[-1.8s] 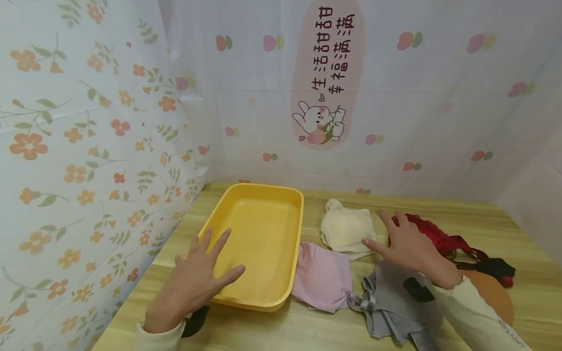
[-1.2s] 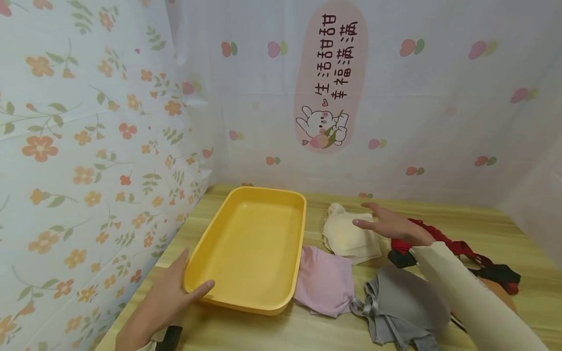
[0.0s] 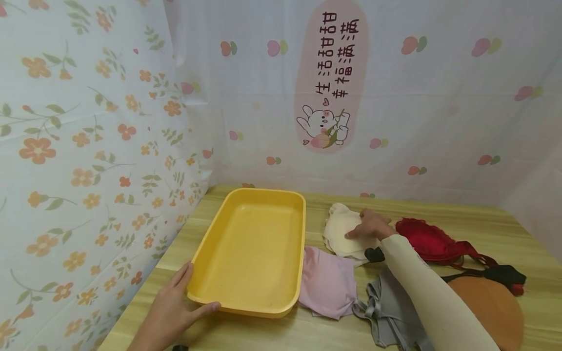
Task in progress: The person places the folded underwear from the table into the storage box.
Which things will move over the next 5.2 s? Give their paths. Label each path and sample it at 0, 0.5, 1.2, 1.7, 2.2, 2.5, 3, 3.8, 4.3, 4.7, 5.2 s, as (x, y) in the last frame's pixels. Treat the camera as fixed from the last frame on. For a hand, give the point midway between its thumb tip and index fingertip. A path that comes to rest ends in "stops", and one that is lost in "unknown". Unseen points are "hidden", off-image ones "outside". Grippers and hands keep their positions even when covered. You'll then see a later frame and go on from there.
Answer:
cream folded bra: (349, 232) (349, 234) (351, 230) (349, 231) (345, 228) (341, 226) (329, 217) (296, 202) (268, 206) (255, 221) (255, 226)
right hand: (357, 227) (358, 230) (358, 214) (354, 212) (352, 204) (348, 201) (340, 193) (309, 179) (282, 184) (269, 198) (266, 206)

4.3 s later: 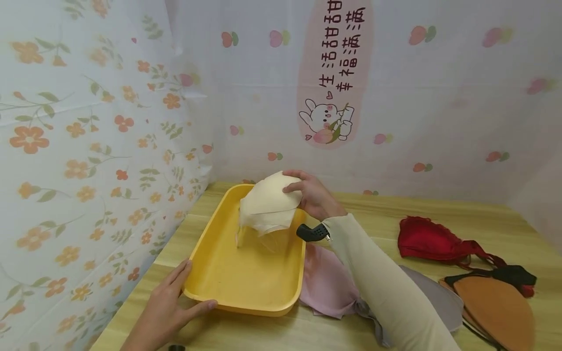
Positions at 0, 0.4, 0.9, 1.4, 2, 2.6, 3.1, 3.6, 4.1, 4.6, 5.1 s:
cream folded bra: (270, 203) (255, 218) (255, 223) (250, 224) (261, 225) stops
pink folded bra: (326, 283) (326, 283) (326, 283) (326, 283) (326, 283) (326, 283) (326, 283) (338, 275) (337, 276) (340, 271) (345, 262)
right hand: (283, 180) (271, 195) (267, 203) (273, 213) (277, 215) (311, 243) (327, 259) (325, 267) (328, 269) (333, 255) (340, 249)

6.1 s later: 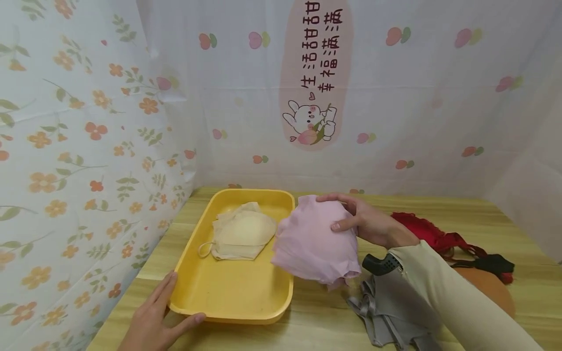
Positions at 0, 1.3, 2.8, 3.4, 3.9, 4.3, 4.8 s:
pink folded bra: (317, 240) (239, 213) (241, 280) stops
right hand: (325, 214) (246, 181) (248, 262) (256, 266) (270, 250) (315, 219) (377, 213)

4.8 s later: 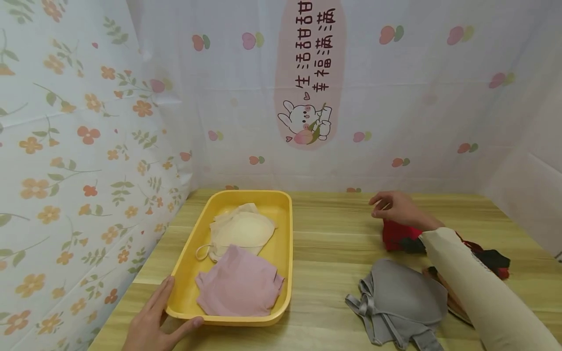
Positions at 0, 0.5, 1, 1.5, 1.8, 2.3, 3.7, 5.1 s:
red folded bra: (402, 233) (402, 233) (405, 232) (402, 226) (404, 217) (392, 184) (263, 185) (232, 242)
right hand: (373, 211) (404, 213) (413, 221) (410, 215) (410, 201) (399, 162) (276, 155) (240, 214)

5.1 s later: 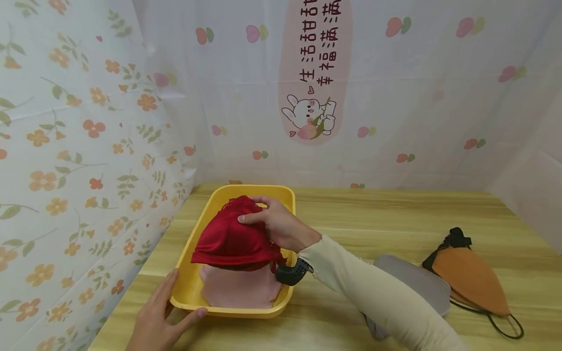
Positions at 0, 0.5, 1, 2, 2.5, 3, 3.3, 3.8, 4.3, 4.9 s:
red folded bra: (235, 236) (252, 269) (251, 274) (255, 272) stops
gray folded bra: (413, 287) (413, 287) (413, 287) (413, 287) (413, 287) (413, 287) (399, 310) (403, 311) (395, 299) (386, 296)
right hand: (244, 209) (243, 248) (250, 260) (313, 243) (370, 262) (400, 273) (399, 273) (401, 273) (405, 259) (402, 260)

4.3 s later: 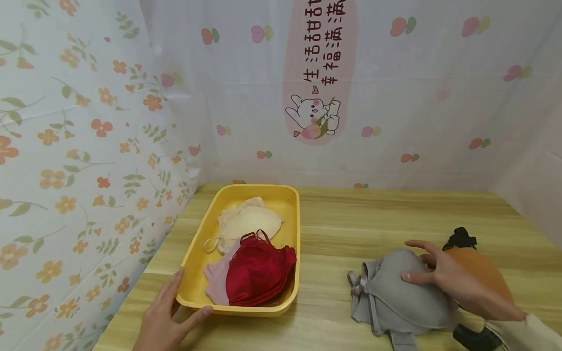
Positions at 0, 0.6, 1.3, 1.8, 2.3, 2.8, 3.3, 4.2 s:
gray folded bra: (405, 292) (394, 290) (387, 280) (381, 265) (370, 242) (346, 216) (302, 201) (255, 202)
right hand: (410, 259) (407, 259) (395, 262) (389, 246) (377, 221) (353, 196) (311, 184) (261, 189)

